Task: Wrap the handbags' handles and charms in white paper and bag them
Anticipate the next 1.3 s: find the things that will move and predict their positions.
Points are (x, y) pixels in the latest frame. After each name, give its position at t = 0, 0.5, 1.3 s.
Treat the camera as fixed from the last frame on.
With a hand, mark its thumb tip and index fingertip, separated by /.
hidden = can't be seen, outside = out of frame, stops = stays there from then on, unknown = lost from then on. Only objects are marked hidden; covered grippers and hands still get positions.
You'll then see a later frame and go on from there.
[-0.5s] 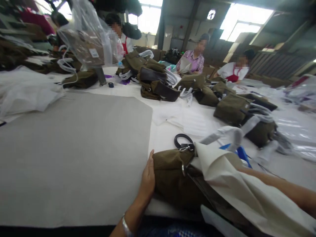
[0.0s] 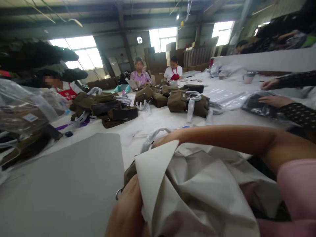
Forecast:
olive handbag with white-wrapped handles: (136, 176) (210, 211) (167, 195)
crumpled off-white paper sheet: (193, 191) (231, 172) (201, 174)
left hand: (163, 208)/(158, 181) (213, 206)/(188, 137) (182, 160)/(171, 133)

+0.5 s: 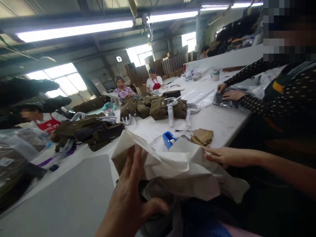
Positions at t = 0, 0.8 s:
olive handbag with white-wrapped handles: (156, 207) (133, 205)
crumpled off-white paper sheet: (175, 170) (162, 177)
left hand: (167, 202)/(137, 150) (148, 169)/(136, 147)

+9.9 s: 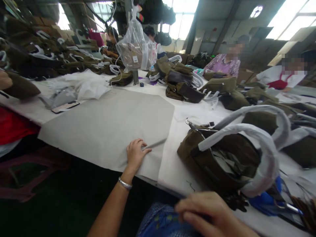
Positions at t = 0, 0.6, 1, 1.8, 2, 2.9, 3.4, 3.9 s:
olive handbag with white-wrapped handles: (222, 165) (222, 165) (222, 165) (222, 165) (222, 165) (224, 170) (224, 174) hidden
large off-white paper sheet: (116, 128) (120, 128) (123, 129) (131, 146) (134, 142) (221, 151) hidden (242, 142)
left hand: (149, 149)/(146, 146) (148, 148)/(146, 146) (151, 150)/(152, 152) (94, 131)/(85, 132) (105, 132)/(102, 134) (176, 128)/(178, 128) (254, 142)/(241, 146) unknown

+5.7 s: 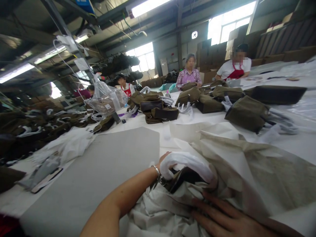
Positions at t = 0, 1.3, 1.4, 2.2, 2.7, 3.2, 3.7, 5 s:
large off-white paper sheet: (207, 184) (204, 178) (204, 178) (203, 200) stops
coiled black strap: hidden (189, 175) (204, 166) (206, 142) (195, 123) (195, 120) (194, 114) (189, 133)

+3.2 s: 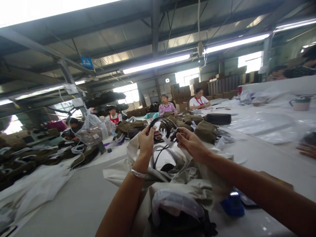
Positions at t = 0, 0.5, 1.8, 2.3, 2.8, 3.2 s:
coiled black strap: (163, 134) (163, 131) (162, 141) (167, 143) (170, 141) (167, 181)
left hand: (155, 127)/(155, 124) (158, 129)/(157, 126) (154, 130)/(155, 130) (160, 136)/(160, 136) (168, 193)/(175, 191) (165, 190)/(174, 186)
right hand: (176, 135)/(175, 133) (170, 137)/(172, 134) (170, 146)/(167, 145) (173, 145)/(172, 146) (176, 149)/(174, 147) (177, 174)/(172, 177)

